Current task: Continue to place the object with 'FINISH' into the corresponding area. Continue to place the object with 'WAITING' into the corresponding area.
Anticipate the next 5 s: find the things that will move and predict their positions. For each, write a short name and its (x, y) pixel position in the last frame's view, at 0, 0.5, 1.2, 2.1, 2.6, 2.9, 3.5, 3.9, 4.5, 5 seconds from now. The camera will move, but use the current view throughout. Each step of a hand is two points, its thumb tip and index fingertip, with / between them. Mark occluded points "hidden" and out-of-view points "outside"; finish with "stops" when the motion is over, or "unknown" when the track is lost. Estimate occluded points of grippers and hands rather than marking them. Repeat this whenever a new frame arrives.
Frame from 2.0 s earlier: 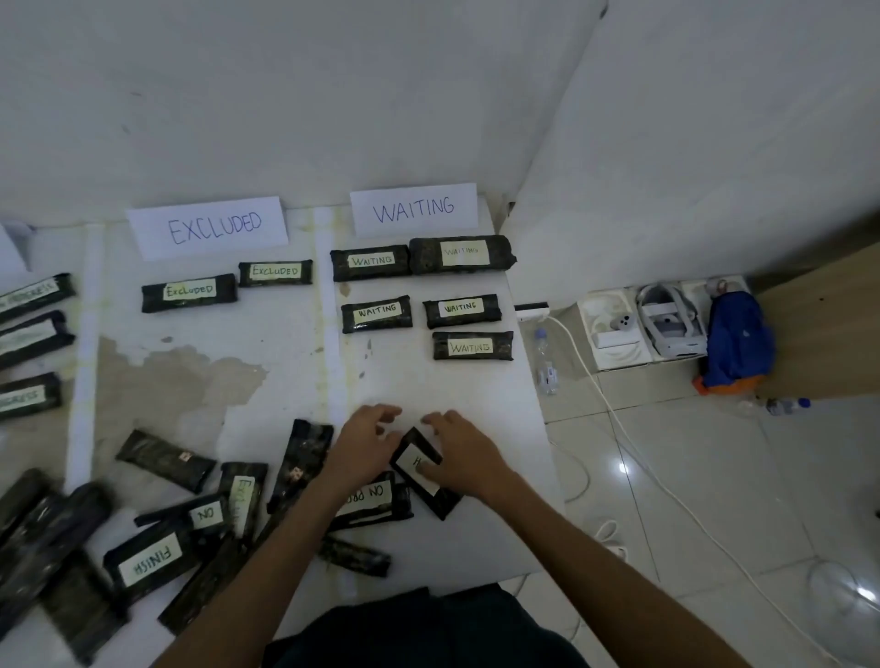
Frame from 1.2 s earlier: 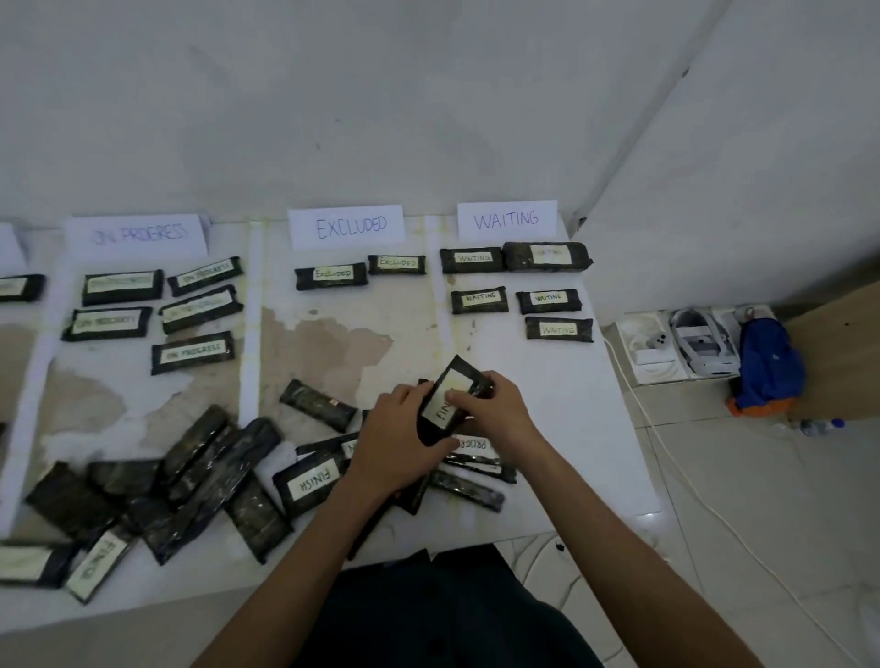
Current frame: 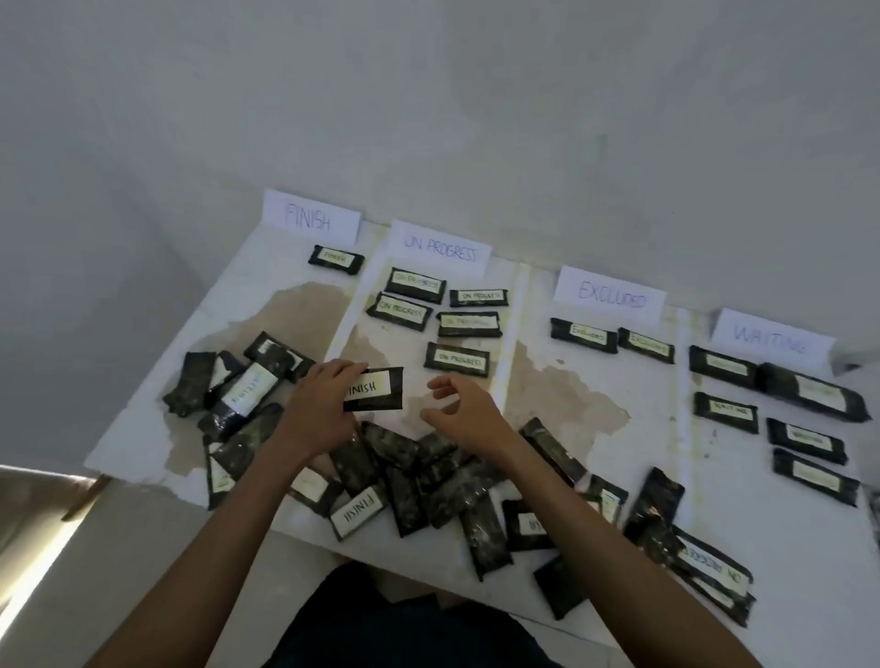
black packet labeled FINISH: (366, 388) (300, 312) (328, 292) (321, 288) stops
thick black roll labeled WAITING: (247, 391) (247, 391) (247, 391) (287, 354) (386, 359) (491, 386) (686, 465) (798, 511) (827, 528) (838, 528)
left hand: (346, 413)/(360, 365) (277, 320)/(297, 289) (297, 299)/(319, 278) (284, 348)/(287, 342) (368, 364)/(365, 356) (444, 377)/(446, 350) (627, 444)/(637, 417) (715, 484)/(726, 465) (740, 502)/(752, 488) (694, 527)/(698, 514)
right hand: (421, 407)/(429, 386) (330, 354)/(338, 342) (310, 356)/(306, 335) (297, 351)/(305, 306) (382, 383)/(394, 353) (493, 413)/(503, 372) (703, 490)/(692, 447) (813, 543)/(799, 501) (838, 550)/(828, 507) (701, 574)/(694, 532)

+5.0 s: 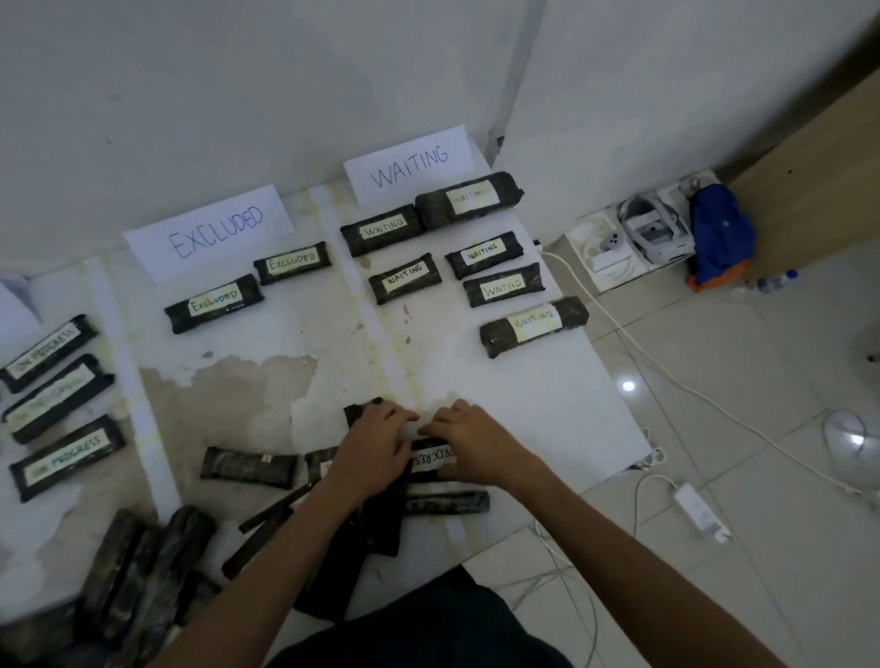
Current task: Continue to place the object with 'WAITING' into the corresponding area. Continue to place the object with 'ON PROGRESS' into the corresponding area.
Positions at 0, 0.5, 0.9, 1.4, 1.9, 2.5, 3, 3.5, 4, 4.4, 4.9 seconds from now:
black packet labeled ON PROGRESS: (430, 456) (431, 438) (297, 471) (41, 561) outside outside stops
black packet labeled ON PROGRESS: hidden hidden hidden hidden (82, 591) (74, 572) (20, 584) (63, 512) (78, 511) stops
black packet labeled FINISH: hidden hidden hidden hidden outside outside outside outside (15, 654) outside outside
left hand: (409, 438)/(415, 415) (384, 446)/(380, 405) (307, 501)/(292, 445) (43, 604)/(37, 538) outside outside (14, 625)/(0, 565) (55, 534)/(55, 482) (68, 534)/(63, 488) outside outside
right hand: (440, 470)/(424, 429) (426, 431)/(439, 419) (286, 477)/(303, 456) (80, 578)/(110, 540) (103, 545)/(69, 547) (100, 533)/(92, 533) (54, 547)/(44, 546) (130, 550)/(115, 536) (162, 566)/(133, 555) (103, 566)/(58, 557) outside

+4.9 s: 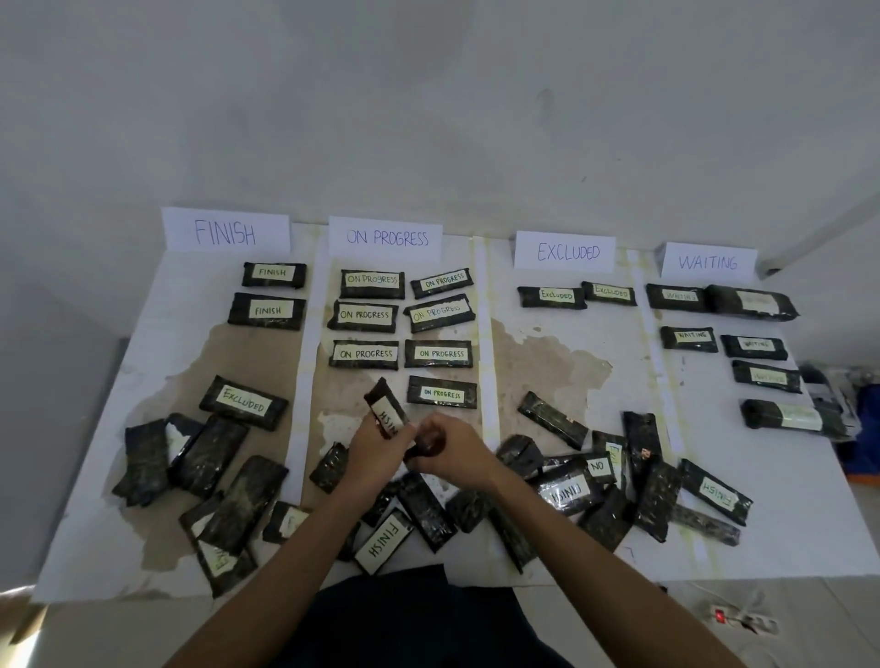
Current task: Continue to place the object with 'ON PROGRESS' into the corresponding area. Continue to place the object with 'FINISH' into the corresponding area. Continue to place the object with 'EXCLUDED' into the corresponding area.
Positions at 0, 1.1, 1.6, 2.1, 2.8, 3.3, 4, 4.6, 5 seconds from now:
black packet labeled FINISH: (389, 415) (278, 353) (267, 355) stops
black packet labeled EXCLUDED: (243, 402) (243, 402) (238, 399) (390, 374) (596, 343) (608, 317) stops
slim black packet labeled EXCLUDED: (553, 420) (553, 420) (553, 420) (553, 420) (553, 420) (553, 420) (545, 424) (557, 407) (547, 356)
left hand: (412, 424)/(404, 416) (257, 364)/(271, 337) (214, 387)/(212, 364) (335, 379)/(335, 356) (526, 368)/(530, 345) (564, 334)/(566, 314) (524, 424)/(534, 403) (536, 418)/(542, 387) (526, 374)/(524, 351)
right hand: (408, 465)/(415, 440) (292, 396)/(290, 373) (258, 430)/(254, 405) (410, 395)/(385, 359) (616, 362)/(596, 333) (632, 338)/(607, 316) (568, 448)/(560, 419) (585, 403)/(570, 400) (605, 369)/(598, 346)

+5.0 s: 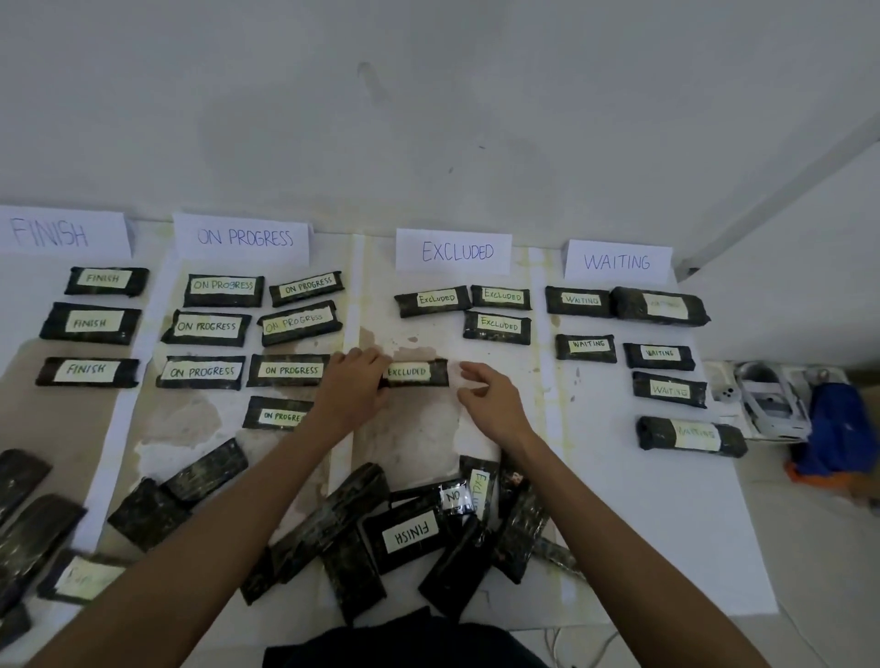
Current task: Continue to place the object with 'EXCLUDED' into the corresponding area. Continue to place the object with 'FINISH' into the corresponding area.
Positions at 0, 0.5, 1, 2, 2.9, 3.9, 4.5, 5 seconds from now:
slim black packet labeled EXCLUDED: (410, 372) (422, 329) stops
black packet labeled FINISH: hidden hidden (519, 461) (501, 430) (333, 429) outside (5, 286) (12, 286)
left hand: (381, 394)/(383, 367) (387, 351)/(391, 331) (420, 411)/(430, 389) (475, 445)/(478, 427) (299, 434)/(302, 422) outside outside outside
right hand: (463, 389)/(463, 362) (468, 384)/(464, 365) (504, 416)/(507, 399) (509, 416)/(511, 394) (317, 456)/(326, 392) outside (25, 306)/(13, 283) outside

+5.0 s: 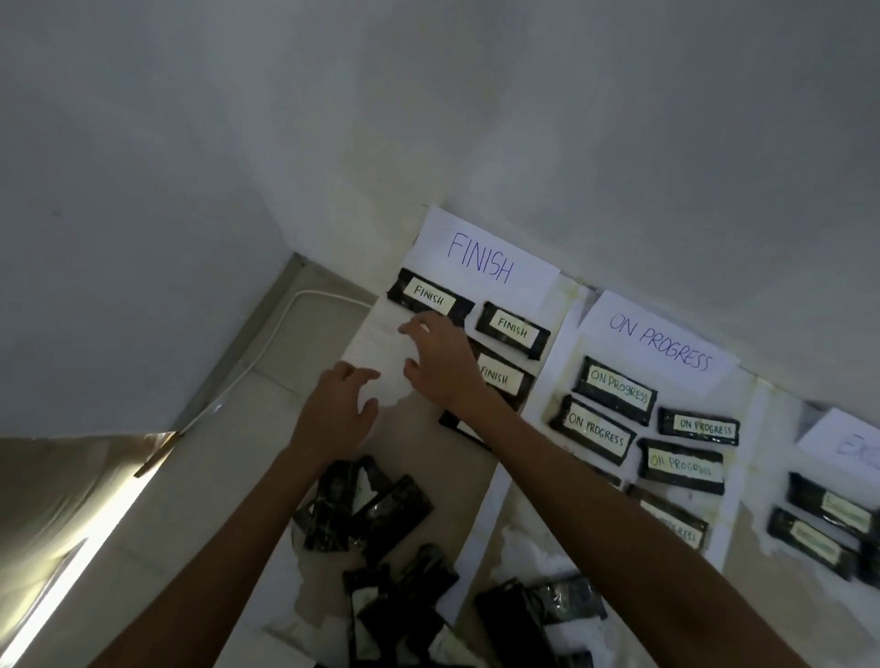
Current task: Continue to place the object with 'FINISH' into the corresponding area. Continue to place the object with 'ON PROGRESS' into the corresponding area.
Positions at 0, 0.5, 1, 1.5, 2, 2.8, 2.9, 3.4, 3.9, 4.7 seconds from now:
black packet labeled ON PROGRESS: (331, 504) (321, 494) (338, 524) (406, 547) (549, 517) stops
wide black packet labeled FINISH: (516, 627) (516, 627) (516, 627) (516, 627) (516, 627) (510, 630) (506, 629) (551, 623) (466, 545) (403, 346)
left hand: (379, 398)/(373, 377) (346, 506)/(325, 449) (327, 488)/(365, 502) (410, 543)/(415, 534) (525, 528)/(522, 490) (482, 603)/(495, 572) (482, 609)/(499, 579) (504, 639)/(519, 587) (482, 592)/(462, 510) (381, 359)/(409, 323)
right hand: (411, 364)/(404, 331) (403, 477)/(395, 442) (401, 529)/(391, 482) (439, 573)/(428, 514) (566, 556)/(575, 510) outside/(524, 624) outside/(522, 625) (558, 649)/(560, 609) (474, 566)/(456, 567) (435, 468)/(427, 443)

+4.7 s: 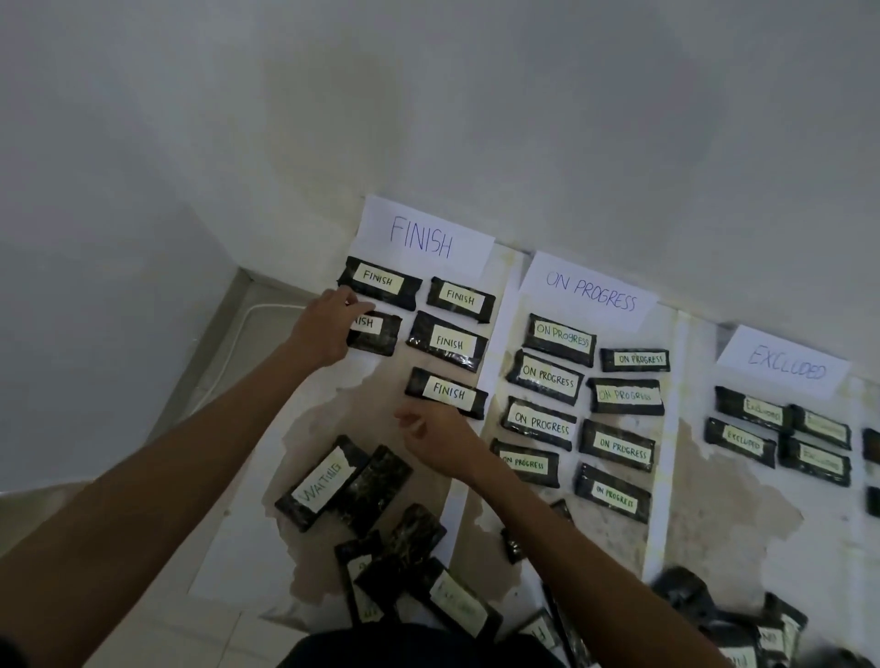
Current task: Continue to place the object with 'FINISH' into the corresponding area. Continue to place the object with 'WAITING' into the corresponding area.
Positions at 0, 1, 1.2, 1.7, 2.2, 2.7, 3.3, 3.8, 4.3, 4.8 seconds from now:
flat black packet labeled WAITING: (373, 488) (411, 478) (413, 485) (493, 513) (664, 589) (857, 632) outside outside outside outside
left hand: (341, 343)/(363, 306) (378, 487)/(381, 445) (388, 516)/(393, 448) (476, 541)/(490, 475) (669, 632)/(681, 554) (863, 634)/(865, 582) outside outside outside/(866, 625) outside
right hand: (407, 431)/(397, 411) (440, 486)/(435, 482) (443, 497)/(439, 499) (500, 569)/(515, 490) (667, 635)/(685, 569) outside outside outside outside/(874, 661) outside

